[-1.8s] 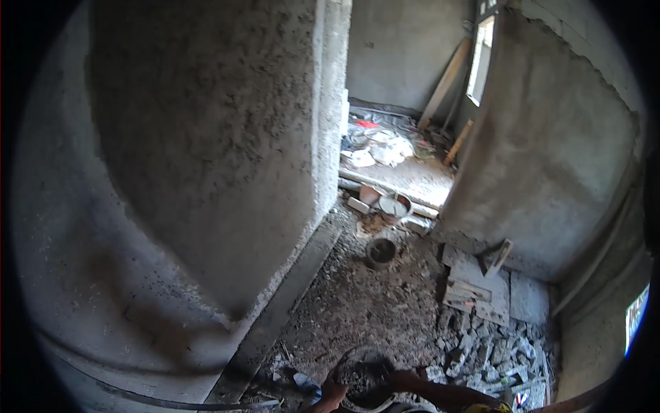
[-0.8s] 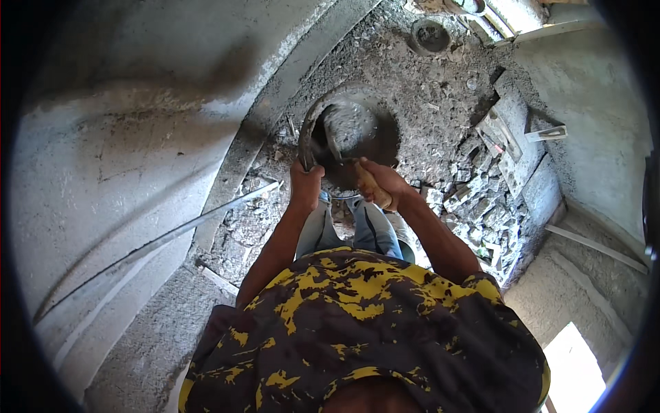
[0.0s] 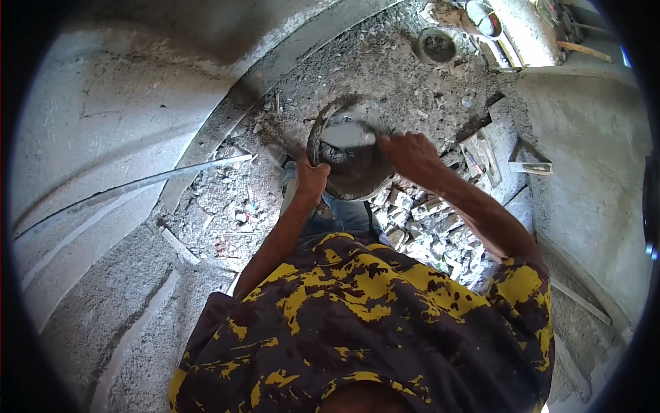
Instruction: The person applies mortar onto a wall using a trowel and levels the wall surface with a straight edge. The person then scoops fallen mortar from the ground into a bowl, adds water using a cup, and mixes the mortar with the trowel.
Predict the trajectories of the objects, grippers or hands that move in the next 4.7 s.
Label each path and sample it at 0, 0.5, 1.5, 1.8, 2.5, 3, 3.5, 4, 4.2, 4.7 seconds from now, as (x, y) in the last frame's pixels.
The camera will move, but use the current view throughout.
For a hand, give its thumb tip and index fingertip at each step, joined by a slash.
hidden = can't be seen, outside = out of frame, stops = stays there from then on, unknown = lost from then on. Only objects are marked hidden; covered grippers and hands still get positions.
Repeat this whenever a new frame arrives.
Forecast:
round mortar bowl: (351, 148) (335, 140) (272, 108) (273, 115) (326, 164) (345, 160) (344, 159) (342, 156) (337, 146) (311, 137)
trowel with wooden handle: (361, 136) (340, 155) (288, 79) (270, 118) (338, 163) (349, 154) (365, 137) (359, 142) (337, 150) (319, 144)
left hand: (326, 165)/(324, 156) (310, 161)/(310, 150) (246, 123)/(245, 118) (248, 133)/(248, 129) (303, 174)/(303, 164) (312, 181)/(314, 166) (315, 178)/(315, 163) (311, 169)/(313, 155) (307, 161)/(308, 146) (275, 142)/(277, 128)
right hand: (393, 149)/(393, 144) (357, 171)/(362, 174) (306, 101)/(313, 99) (298, 129)/(303, 129) (355, 189)/(363, 195) (376, 168)/(381, 166) (386, 162)/(388, 160) (379, 167)/(380, 162) (372, 166)/(373, 160) (344, 158)/(345, 155)

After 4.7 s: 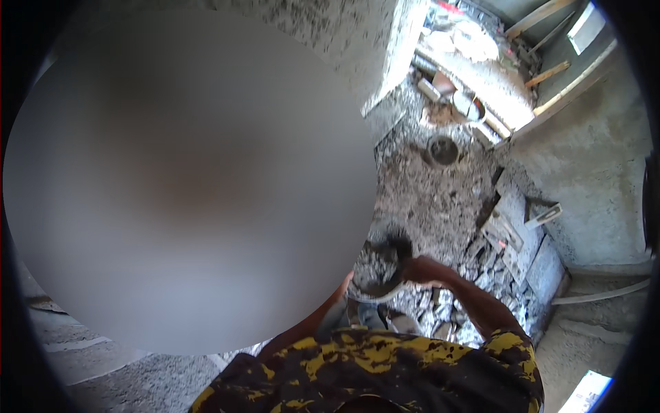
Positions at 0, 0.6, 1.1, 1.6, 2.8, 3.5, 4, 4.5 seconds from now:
round mortar bowl: (377, 264) (377, 254) (409, 223) (419, 213) (278, 224) (362, 224) (344, 216) (299, 243)
trowel with wooden handle: (384, 268) (392, 232) (423, 213) (431, 219) hidden (371, 225) (481, 215) (436, 223)
left hand: (349, 273)/(347, 261) (342, 256)/(339, 246) (388, 239)/(385, 234) (398, 227)/(394, 219) (251, 238)/(245, 225) (338, 240)/(336, 229) (318, 234)/(317, 218) (262, 240)/(260, 227)
right hand: (406, 275)/(405, 272) (401, 248)/(403, 244) (442, 224)/(445, 222) (449, 241)/(444, 238) (272, 168)/(279, 161) (389, 246)/(390, 244) (474, 238)/(468, 236) (300, 167)/(310, 160)

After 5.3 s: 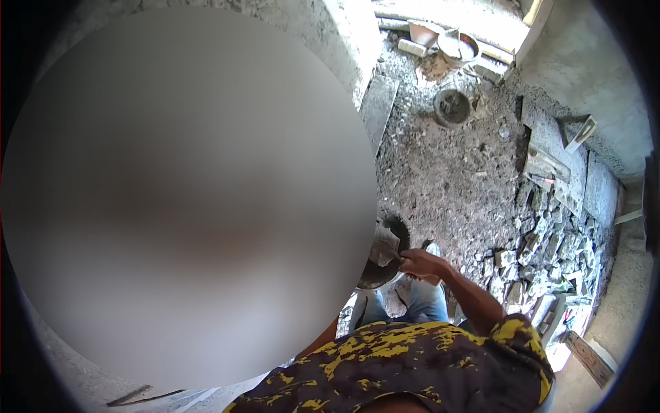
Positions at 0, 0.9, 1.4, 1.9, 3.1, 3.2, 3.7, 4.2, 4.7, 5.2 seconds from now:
round mortar bowl: (379, 252) (322, 268) (368, 247) (381, 221) (355, 214) (357, 203) (370, 165) (323, 203) (356, 186) (390, 143)
trowel with wooden handle: (390, 249) (300, 184) (367, 250) (431, 201) (359, 219) (360, 208) (471, 103) (313, 86) (358, 179) (397, 108)
left hand: (348, 273)/(342, 258) (299, 277)/(293, 264) (325, 266)/(321, 253) (358, 249)/(353, 233) (324, 232)/(322, 224) (333, 225)/(332, 214) (347, 194)/(341, 179) (312, 223)/(305, 211) (317, 205)/(315, 195) (342, 156)/(337, 145)
right hand: (401, 268)/(401, 265) (310, 210)/(315, 204) (373, 255)/(372, 249) (451, 234)/(442, 224) (371, 229)/(376, 229) (380, 226)/(384, 226) (479, 130)/(472, 133) (353, 115)/(358, 113) (365, 187)/(369, 186) (410, 131)/(410, 134)

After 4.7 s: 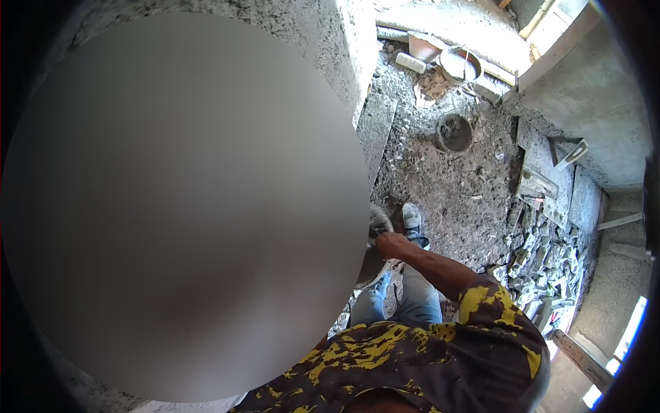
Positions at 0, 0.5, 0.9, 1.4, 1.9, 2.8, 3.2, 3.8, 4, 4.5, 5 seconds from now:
round mortar bowl: (373, 248) (409, 205) (358, 209) (351, 222) (404, 182) (350, 203) (365, 194) (376, 150) (365, 166) (348, 213) (356, 229)
trowel with wooden handle: (373, 239) (423, 174) (495, 132) (358, 167) (400, 197) (386, 75) (382, 156) (415, 125) (477, 88) (334, 57) (357, 73)
left hand: (335, 271)/(330, 259) (363, 225)/(355, 209) (341, 239)/(331, 226) (332, 248)/(325, 234) (369, 206)/(365, 191) (335, 231)/(324, 217) (347, 224)/(338, 212) (358, 178)/(346, 163) (345, 193)/(334, 177) (328, 240)/(319, 229) (349, 257)/(333, 245)
right hand: (382, 247)/(385, 245) (440, 206)/(437, 205) (464, 140)/(464, 143) (380, 197)/(382, 192) (418, 212)/(418, 211) (374, 102)/(378, 103) (400, 177)/(397, 168) (441, 150)/(439, 154) (475, 115)/(471, 116) (308, 95)/(313, 92) (354, 84)/(352, 88)

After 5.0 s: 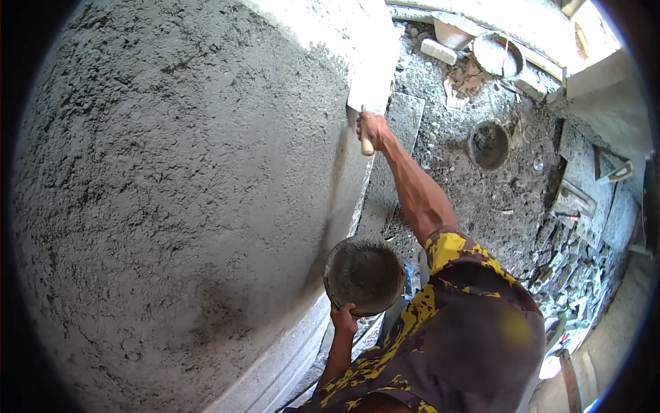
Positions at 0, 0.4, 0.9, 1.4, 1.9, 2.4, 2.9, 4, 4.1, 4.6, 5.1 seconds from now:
round mortar bowl: (364, 277) (371, 277) (380, 279) (360, 300) (382, 295) (372, 276) (360, 276) (408, 264) (404, 260) (370, 262) (389, 270)
trowel with wooden handle: (365, 101) (332, 75) (532, 197) (377, 275) (386, 298) (526, 268) hidden (433, 273) (459, 268) (490, 218) (399, 241)
left hand: (354, 306)/(342, 290) (359, 305)/(348, 291) (345, 297)/(337, 283) (347, 318)/(344, 307) (359, 320)/(354, 300) (347, 303)/(345, 286) (333, 308)/(327, 294) (383, 291)/(381, 272) (379, 285)/(377, 266) (344, 281)/(339, 267) (353, 285)/(349, 274)
right hand: (362, 117)/(360, 122) (331, 100)/(330, 107) (470, 202)/(470, 202) (395, 293)/(398, 291) (405, 324)/(404, 311) (500, 297)/(502, 288) (292, 247)/(296, 239) (440, 308)/(440, 299) (460, 304)/(459, 297) (455, 213)/(455, 215) (414, 266)/(413, 257)

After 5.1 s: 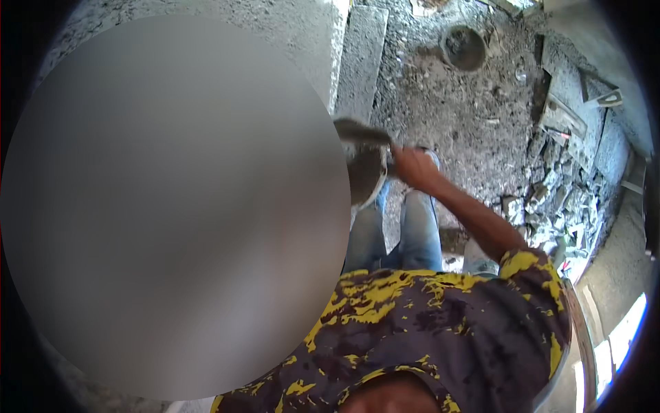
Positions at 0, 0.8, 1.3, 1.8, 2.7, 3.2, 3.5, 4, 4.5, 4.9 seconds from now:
round mortar bowl: (363, 173) (416, 147) (341, 182) (334, 196) (402, 162) (339, 169) (333, 174) (345, 166) (355, 174) (360, 175)
trowel with wooden handle: (368, 135) (429, 152) (546, 181) (303, 163) (417, 167) (546, 138) (283, 37) (345, 31) (326, 18) (310, 2)
left hand: (324, 197)/(317, 186) (386, 182)/(379, 157) (320, 210)/(313, 195) (312, 226)/(304, 213) (376, 200)/(366, 175) (320, 198)/(312, 182) (312, 200)/(305, 188) (321, 197)/(312, 185) (348, 204)/(334, 196) (354, 211)/(339, 200)
right hand: (391, 163)/(389, 153) (452, 190)/(452, 184) (515, 187)/(519, 187) (296, 194)/(303, 187) (441, 198)/(438, 194) (518, 147)/(520, 150) (289, 77)/(295, 76) (343, 43)/(342, 50) (328, 27)/(328, 35) (309, 13)/(311, 21)

